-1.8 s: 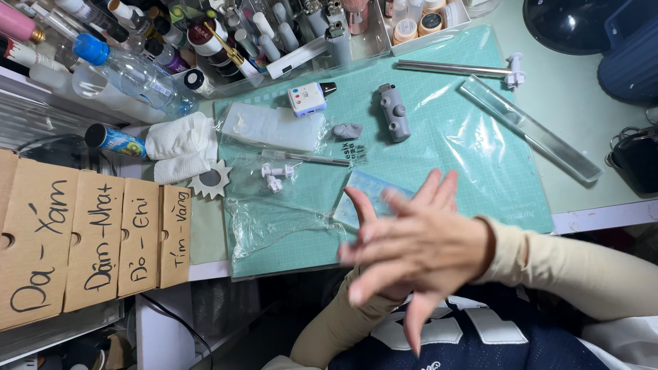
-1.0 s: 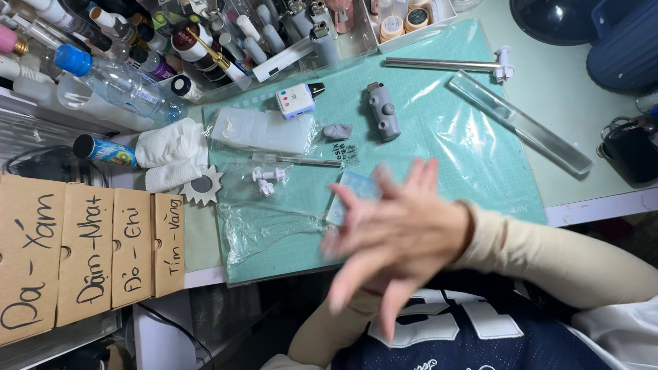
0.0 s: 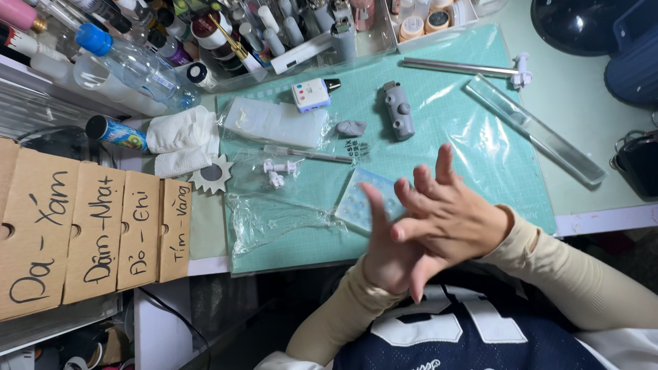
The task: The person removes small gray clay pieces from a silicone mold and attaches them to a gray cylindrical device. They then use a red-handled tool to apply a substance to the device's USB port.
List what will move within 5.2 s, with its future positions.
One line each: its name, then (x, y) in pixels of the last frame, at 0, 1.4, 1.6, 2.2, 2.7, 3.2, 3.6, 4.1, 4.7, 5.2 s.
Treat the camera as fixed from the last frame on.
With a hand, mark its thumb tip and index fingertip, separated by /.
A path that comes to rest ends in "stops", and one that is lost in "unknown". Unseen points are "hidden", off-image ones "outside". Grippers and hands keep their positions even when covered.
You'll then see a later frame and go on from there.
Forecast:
translucent blue silicone mold with round cavities: (372, 205) (372, 205) (372, 205) (391, 208) (406, 205) (402, 194) stops
small round gray clay piece: hidden (503, 201) (520, 191) (600, 173) (576, 184) (576, 175) (576, 168) (576, 160) hidden hidden
left hand: (337, 223)/(387, 153) (337, 203)/(345, 193) (337, 203)/(346, 196) (404, 263)/(370, 186) (409, 252)/(384, 174) (413, 241)/(364, 158) (356, 194)/(327, 161) (338, 195)/(311, 170) (340, 197)/(320, 170) (343, 196)/(331, 173)
right hand: (417, 318)/(368, 246) (501, 210)/(503, 192) (514, 194)/(521, 185) (611, 187)/(583, 179) (587, 183)/(568, 176) (578, 171)/(563, 166) (585, 168)/(569, 166) (585, 175)/(572, 173) (582, 174)/(575, 181) (571, 185)/(566, 176)

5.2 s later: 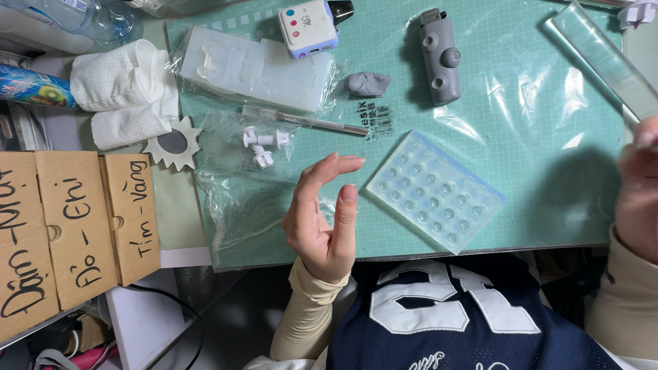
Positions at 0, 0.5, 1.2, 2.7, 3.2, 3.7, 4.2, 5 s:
left hand: (349, 186)/(333, 156) (358, 185)/(363, 170) (359, 192)/(367, 178) (399, 262)/(403, 193) (409, 271)/(399, 205) (417, 263)/(401, 195) (429, 263)/(401, 192) (459, 306)/(404, 209)
right hand: (638, 162)/(633, 149) (449, 216)/(451, 191) (429, 220)/(407, 194) (409, 252)/(414, 201) (421, 261)/(410, 216) (418, 248)/(407, 201) (505, 196)/(481, 170) (490, 212)/(470, 186)

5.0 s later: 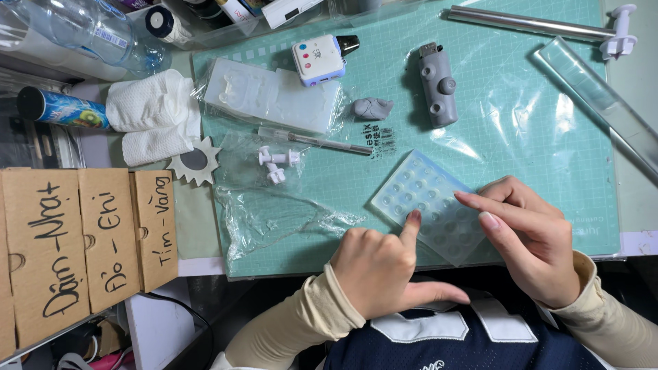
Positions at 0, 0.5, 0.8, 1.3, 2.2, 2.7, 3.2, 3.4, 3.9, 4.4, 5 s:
left hand: (461, 309)/(407, 218) (429, 255)/(405, 198) (434, 277)/(409, 207) (444, 311)/(407, 210) (446, 317)/(408, 209) (440, 315)/(411, 208) (448, 311)/(410, 207) (439, 291)/(405, 199) (451, 302)/(409, 207) (436, 323)/(409, 209) (430, 301)/(411, 197)
right hand: (486, 218)/(466, 194) (490, 211)/(469, 188) (492, 212)/(472, 190) (490, 210)/(470, 188) (491, 208)/(471, 186) (494, 204)/(475, 181) stops

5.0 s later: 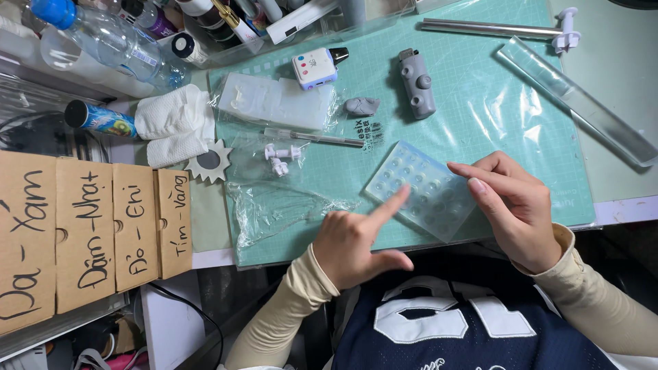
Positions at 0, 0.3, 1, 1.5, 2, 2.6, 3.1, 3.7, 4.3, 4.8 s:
translucent blue silicone mold with round cavities: (424, 190) (424, 190) (424, 190) (424, 190) (422, 180) (473, 214) (496, 240) (505, 244) (489, 245) (483, 242)
small round gray clay piece: (405, 206) (405, 206) (405, 206) (405, 206) (420, 206) (445, 206) (469, 238) (466, 255) (453, 256) (428, 222)
left hand: (416, 273)/(400, 189) (439, 301)/(401, 200) (411, 215)/(401, 193) (397, 211)/(392, 180) (391, 209)/(390, 179) (443, 234)/(424, 216) (448, 265)/(439, 234) (457, 275)/(471, 240) (446, 273)/(452, 249) (446, 279)/(449, 255)
right hand: (473, 186)/(456, 167) (472, 189)/(455, 170) (471, 188)/(454, 170) (427, 255)/(422, 200) (456, 207)/(450, 186) (459, 223)/(506, 206) (490, 267)/(530, 273) (490, 278)/(505, 282) (476, 274)/(486, 285) (475, 271)/(486, 281)

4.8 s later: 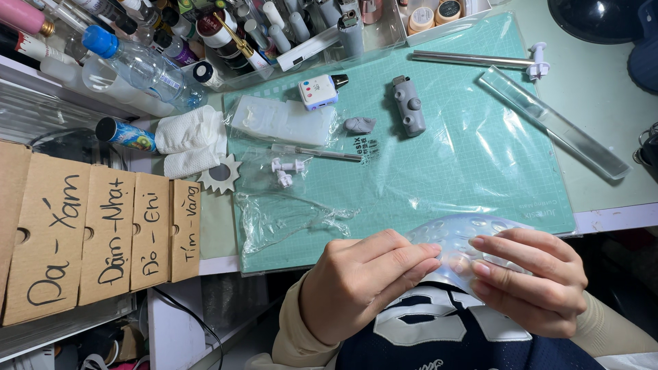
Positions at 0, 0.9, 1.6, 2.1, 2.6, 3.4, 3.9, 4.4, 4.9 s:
translucent blue silicone mold with round cavities: (469, 247) (449, 215) stops
small round gray clay piece: (417, 225) (386, 186) (427, 174) (454, 140) (428, 66) (467, 44) (449, 78) (460, 93) (447, 107)
gray clay-covered lighter: (408, 106) (408, 106) (408, 106) (408, 106) (411, 95) (420, 85) (431, 90) (425, 91) (412, 84)
left hand: (432, 273)/(434, 251) (375, 183)/(388, 183) (411, 167)/(422, 181) (410, 124)/(430, 139) (429, 137)/(405, 38) (429, 131)/(399, 31) (442, 142)/(400, 43) (444, 151)/(374, 38) (439, 134)/(361, 40)
right hand: (464, 275)/(473, 283) (465, 243)/(472, 245) (452, 226)/(453, 175) (454, 152)/(452, 119) (430, 79)/(426, 55) (462, 62)/(463, 34) (450, 90)/(447, 58) (456, 104)/(455, 67) (445, 121)/(443, 82)

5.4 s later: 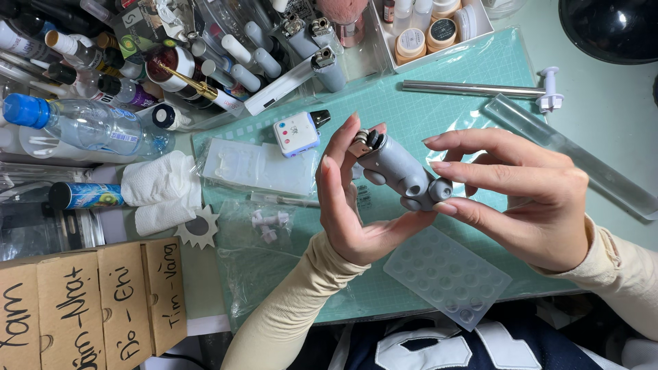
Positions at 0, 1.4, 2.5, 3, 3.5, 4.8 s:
small round gray clay piece: (440, 190) (438, 204) (451, 213) (433, 218) (418, 202) (424, 220)
gray clay-covered lighter: (397, 171) (396, 191) (408, 203) (411, 182) (393, 172) (419, 188)
left hand: (436, 203)/(328, 157) (434, 214)/(324, 205) (440, 221)/(350, 239) (448, 245)/(322, 128) (436, 229)/(303, 127) (434, 269)/(348, 101)
right hand: (442, 207)/(437, 168) (441, 228)/(442, 171) (441, 227)/(449, 184) (480, 255)/(529, 143) (479, 258)/(539, 179) (471, 293)/(508, 286)

